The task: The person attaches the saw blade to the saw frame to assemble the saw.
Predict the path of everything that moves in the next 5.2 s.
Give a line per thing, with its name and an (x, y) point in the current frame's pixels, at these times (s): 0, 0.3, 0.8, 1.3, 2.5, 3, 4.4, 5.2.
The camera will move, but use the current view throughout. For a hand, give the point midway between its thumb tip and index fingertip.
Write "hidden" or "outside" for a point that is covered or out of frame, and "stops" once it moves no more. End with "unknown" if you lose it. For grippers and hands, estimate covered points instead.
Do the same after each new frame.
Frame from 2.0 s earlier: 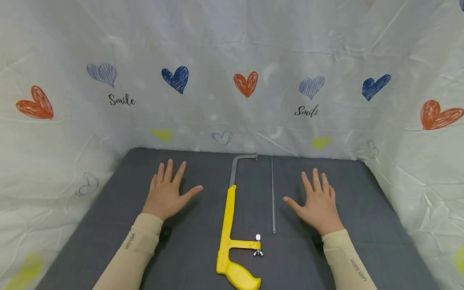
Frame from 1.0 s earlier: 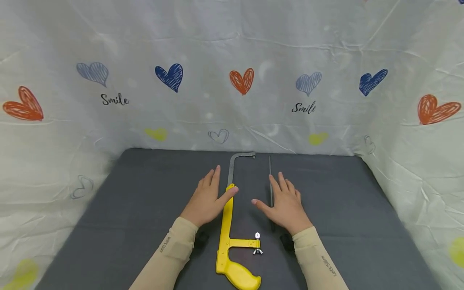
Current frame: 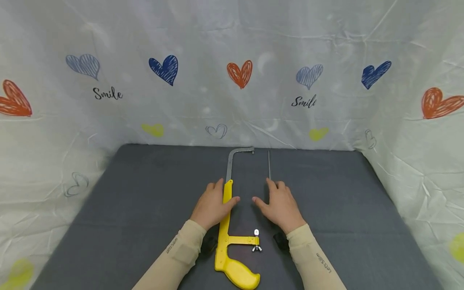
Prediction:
thin metal saw blade: (270, 172) (270, 172) (270, 172) (269, 185) (268, 186) (268, 186) (255, 188) (255, 188)
right hand: (247, 187) (253, 190) (254, 197) (258, 201) (256, 199) (256, 196) (244, 199) (243, 200)

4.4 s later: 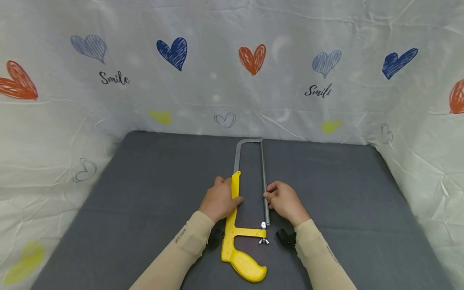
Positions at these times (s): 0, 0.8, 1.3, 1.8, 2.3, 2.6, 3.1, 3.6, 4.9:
right hand: (251, 192) (250, 192) (249, 192) (250, 192) (250, 192) (250, 192) (252, 198) (250, 236) (248, 242)

